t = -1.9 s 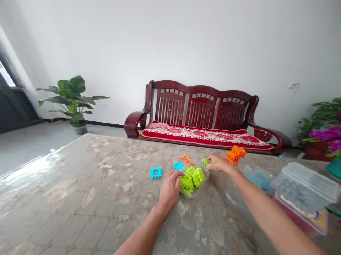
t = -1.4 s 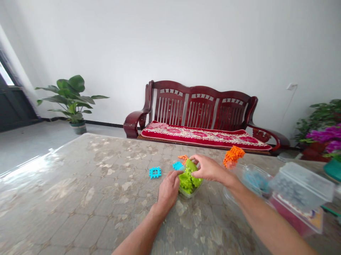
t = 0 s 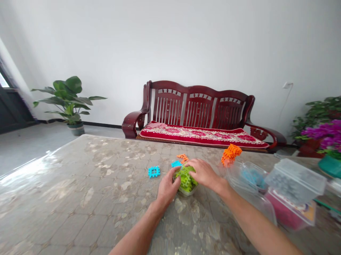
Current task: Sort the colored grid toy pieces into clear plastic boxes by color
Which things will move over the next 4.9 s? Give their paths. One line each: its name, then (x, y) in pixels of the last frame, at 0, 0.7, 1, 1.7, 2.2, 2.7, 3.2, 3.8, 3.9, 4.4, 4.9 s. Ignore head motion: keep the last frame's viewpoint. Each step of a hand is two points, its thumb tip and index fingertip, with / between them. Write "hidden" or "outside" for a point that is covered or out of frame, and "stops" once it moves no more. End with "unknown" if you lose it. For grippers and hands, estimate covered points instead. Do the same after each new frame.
left hand: (178, 178)/(181, 168) (178, 178)/(181, 168) (179, 178)/(181, 168) (178, 176)/(178, 166) (178, 177)/(178, 166) (175, 169)/(176, 169) (181, 178)/(182, 180) (179, 178)/(182, 184) (179, 178)/(182, 183) (182, 180)/(184, 182) (182, 186)/(184, 182)
right hand: (193, 171)/(184, 167) (196, 166)/(192, 164) (195, 166)/(192, 167) (195, 171)/(195, 166) (201, 178)/(196, 171) (200, 175)/(197, 175) (201, 177)/(195, 179) (201, 175)/(195, 175) (201, 172)/(195, 171) (198, 174)/(195, 175) (198, 178)/(194, 180)

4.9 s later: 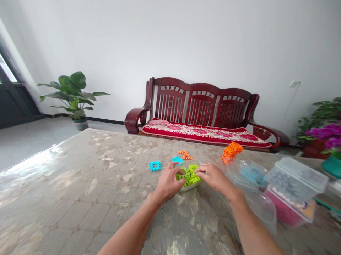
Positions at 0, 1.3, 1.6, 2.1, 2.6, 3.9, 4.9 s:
small clear plastic lid: (241, 170) (241, 170) (241, 170) (241, 170) (241, 170) (193, 168) (187, 173)
left hand: (182, 180)/(184, 177) (179, 168)/(181, 170) (178, 170)/(181, 171) (176, 167)/(179, 162) (178, 169)/(179, 169) (172, 162)/(175, 158) (174, 168)/(174, 161)
right hand: (198, 173)/(194, 175) (208, 164)/(204, 165) (201, 170)/(197, 168) (191, 176)/(188, 175) (196, 170)/(192, 171) (213, 178)/(203, 174) (197, 169)/(194, 161)

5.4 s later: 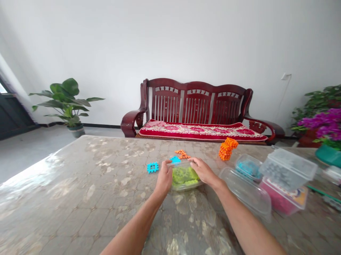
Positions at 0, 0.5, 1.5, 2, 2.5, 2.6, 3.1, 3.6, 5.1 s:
clear box of green pieces: (185, 178) (186, 179) (191, 178) (187, 178) (183, 181) (183, 182) (183, 185) (178, 179) (232, 154)
small clear plastic lid: (184, 172) (186, 173) (190, 173) (187, 174) (184, 178) (183, 179) (184, 181) (179, 176) (233, 151)
clear plastic box: (245, 194) (245, 194) (245, 194) (245, 194) (245, 194) (245, 194) (245, 194) (249, 197) (183, 167)
clear plastic lid: (246, 189) (246, 189) (246, 189) (246, 189) (246, 189) (246, 189) (246, 189) (251, 192) (182, 163)
left hand: (170, 169)/(172, 163) (169, 171)/(174, 166) (190, 178)/(186, 165) (185, 173)/(180, 165) (175, 167)/(174, 173) (175, 167)/(174, 173) (177, 177)/(175, 180) (172, 177)/(166, 178) (228, 149)/(221, 152)
right hand: (192, 163)/(187, 161) (193, 162)/(188, 163) (193, 163)/(192, 166) (198, 166)/(198, 163) (196, 166)/(194, 161) (196, 166)/(194, 162) (203, 168)/(198, 163) (211, 171)/(208, 161) (211, 173)/(205, 169)

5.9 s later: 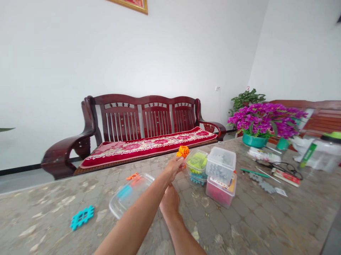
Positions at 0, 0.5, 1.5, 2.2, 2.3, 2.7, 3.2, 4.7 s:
clear plastic box: (132, 198) (133, 200) (139, 197) (132, 200) (129, 199) (134, 195) (144, 194) (151, 197)
clear plastic lid: (132, 194) (132, 195) (139, 191) (132, 194) (130, 194) (135, 189) (146, 188) (153, 191)
left hand: (188, 158)/(187, 161) (115, 191)/(103, 181) (117, 198)/(119, 186) (109, 196)/(104, 192) (103, 197)/(100, 194) (120, 208)/(123, 191) (133, 215)/(132, 191) (131, 211)/(138, 195)
right hand: (162, 186)/(162, 184) (158, 197)/(153, 178) (129, 214)/(127, 206) (158, 199)/(145, 192) (151, 202)/(138, 198) (129, 212)/(124, 207) (129, 210)/(132, 205) (133, 204)/(133, 206)

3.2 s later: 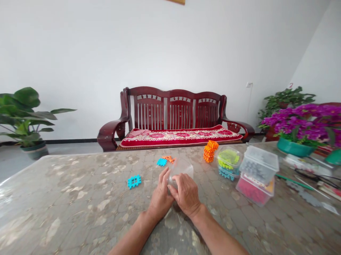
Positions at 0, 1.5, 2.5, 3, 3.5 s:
clear plastic box: (181, 174) (188, 178) (194, 182) (188, 185) (186, 185)
clear plastic lid: (182, 170) (189, 173) (195, 177) (189, 177) (187, 177)
left hand: (172, 189)/(172, 170) (174, 184)/(178, 174) (173, 184)/(179, 178) (173, 185)/(178, 178) (172, 181)/(176, 174)
right hand: (171, 183)/(173, 181) (174, 180)/(173, 181) (176, 178)/(175, 186) (173, 180)/(179, 190) (172, 179)/(180, 187)

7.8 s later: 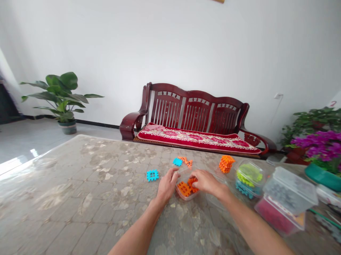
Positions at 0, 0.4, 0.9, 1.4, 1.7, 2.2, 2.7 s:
bunch of orange grid pieces: (227, 161) (227, 161) (224, 160) (220, 151) (200, 166) (192, 175) (186, 179)
right hand: (195, 182)/(190, 179) (220, 156)/(225, 147) (221, 164)/(223, 156) (219, 157)/(218, 154) (198, 174)/(192, 163) (193, 183)/(189, 170) (188, 184)/(183, 170)

